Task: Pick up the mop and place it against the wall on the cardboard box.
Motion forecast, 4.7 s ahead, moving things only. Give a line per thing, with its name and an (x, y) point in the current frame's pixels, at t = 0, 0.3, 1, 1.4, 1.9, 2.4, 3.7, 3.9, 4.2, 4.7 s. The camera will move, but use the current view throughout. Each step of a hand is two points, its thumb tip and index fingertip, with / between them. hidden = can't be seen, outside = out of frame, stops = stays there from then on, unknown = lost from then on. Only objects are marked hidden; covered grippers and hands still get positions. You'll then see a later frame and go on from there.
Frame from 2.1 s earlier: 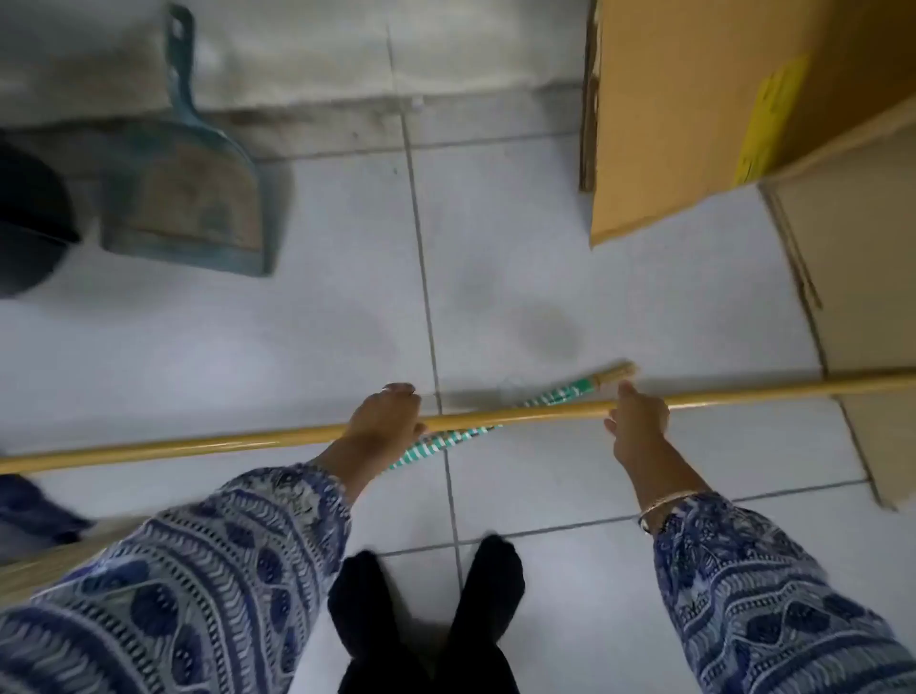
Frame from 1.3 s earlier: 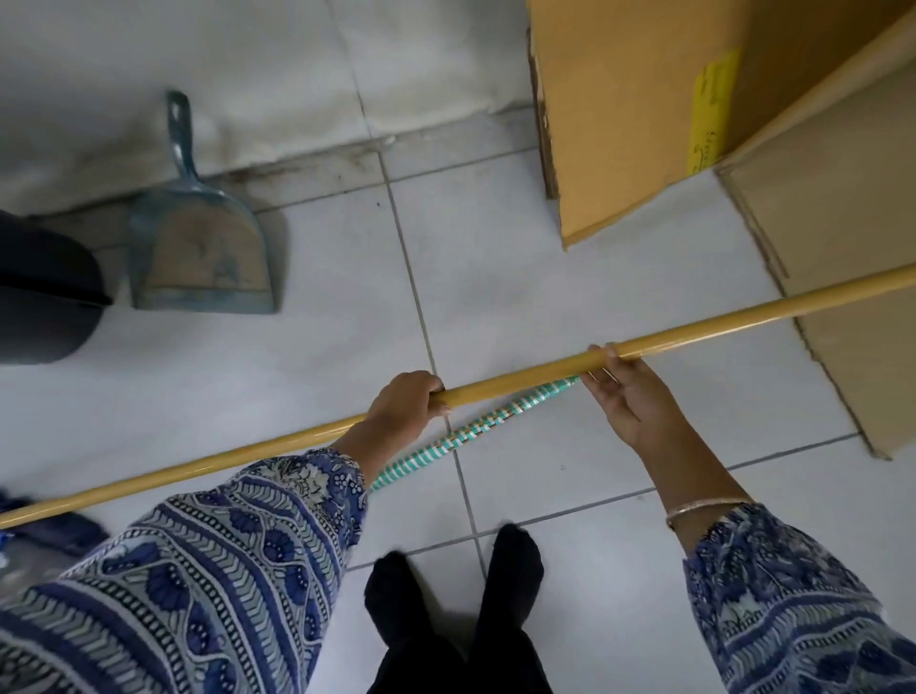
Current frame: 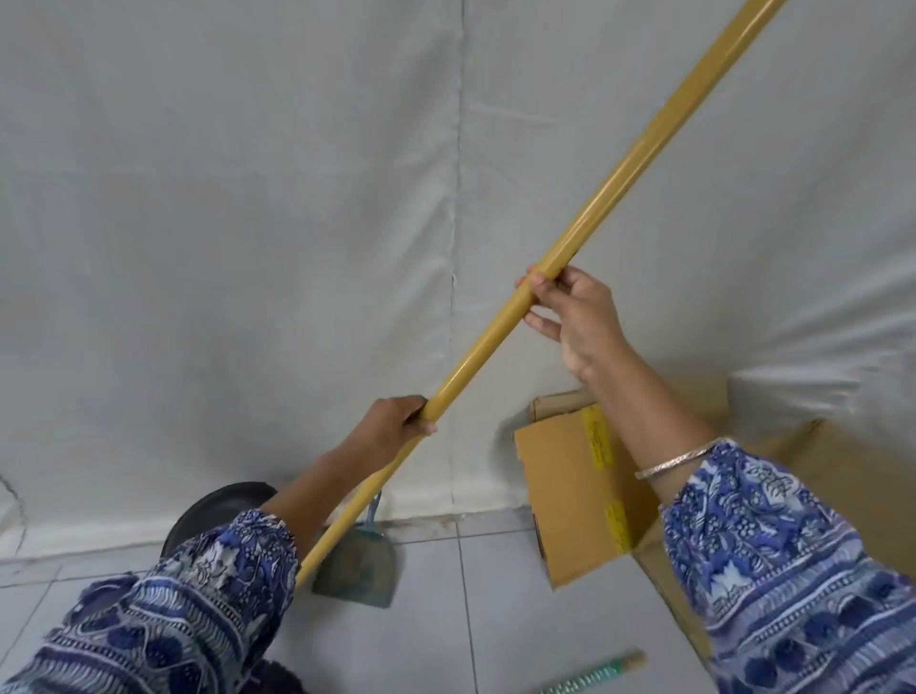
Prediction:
blue flat mop with yellow handle: (451, 389) (440, 301) (617, 228) (761, 250) (783, 286) (754, 310) (707, 347) (704, 341) (695, 337) (693, 332)
left hand: (434, 419)/(420, 424) (424, 333)/(407, 344) (689, 256)/(662, 273) outside outside (889, 308)/(902, 308) (826, 345)/(813, 340) (814, 341)/(813, 338) (803, 333)/(792, 334) (800, 329)/(788, 329)
right hand: (532, 265)/(528, 259) (518, 116)/(512, 114) outside outside outside outside (864, 245)/(847, 243) (853, 242)/(836, 240) (835, 239)/(819, 239) (826, 236)/(812, 236)

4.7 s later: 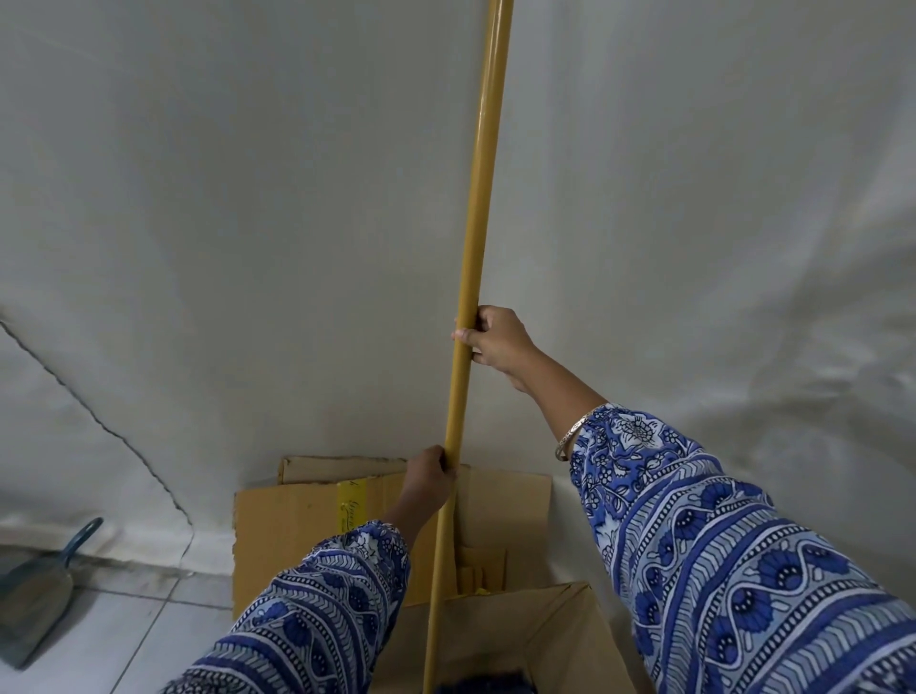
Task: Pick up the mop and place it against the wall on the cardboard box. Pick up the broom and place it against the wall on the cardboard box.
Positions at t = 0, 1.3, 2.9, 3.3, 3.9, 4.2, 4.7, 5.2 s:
blue flat mop with yellow handle: (455, 421) (462, 425) outside stops
left hand: (450, 466)/(449, 461) (457, 461)/(453, 455) outside outside outside outside outside outside
right hand: (456, 335)/(456, 330) (476, 330)/(480, 322) outside outside outside (61, 690)/outside outside outside

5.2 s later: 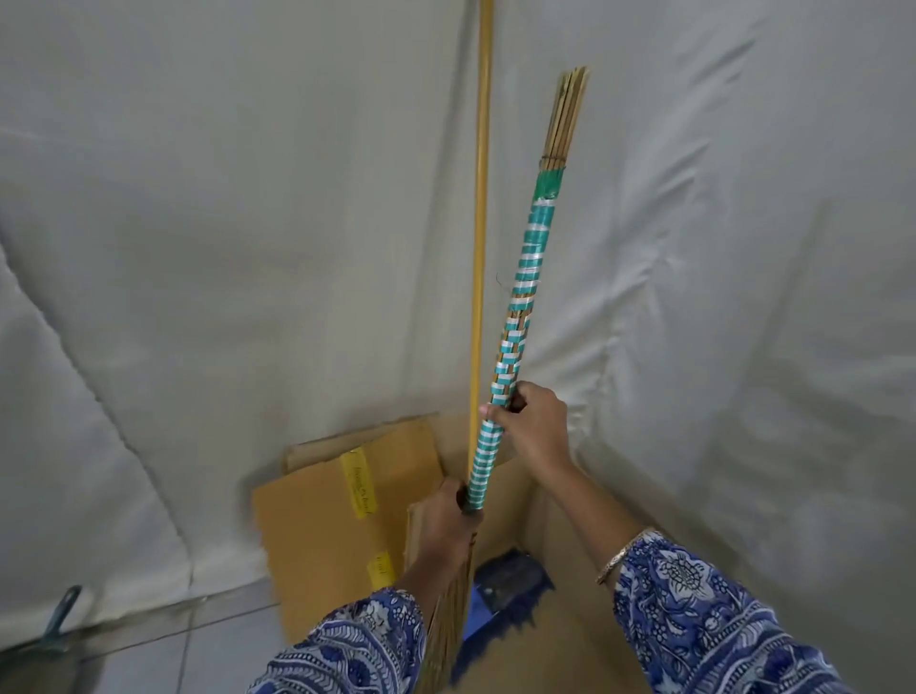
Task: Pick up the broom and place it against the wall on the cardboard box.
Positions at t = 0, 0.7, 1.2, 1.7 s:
grass broom with green striped handle: (479, 484) (576, 447) (560, 465) (548, 480)
left hand: (481, 515)/(476, 501) (568, 471)/(571, 462) (558, 494)/(563, 489) (544, 499)/(542, 500)
right hand: (479, 406)/(490, 401) (571, 401)/(575, 397) (552, 442)/(551, 439) (545, 452)/(544, 449)

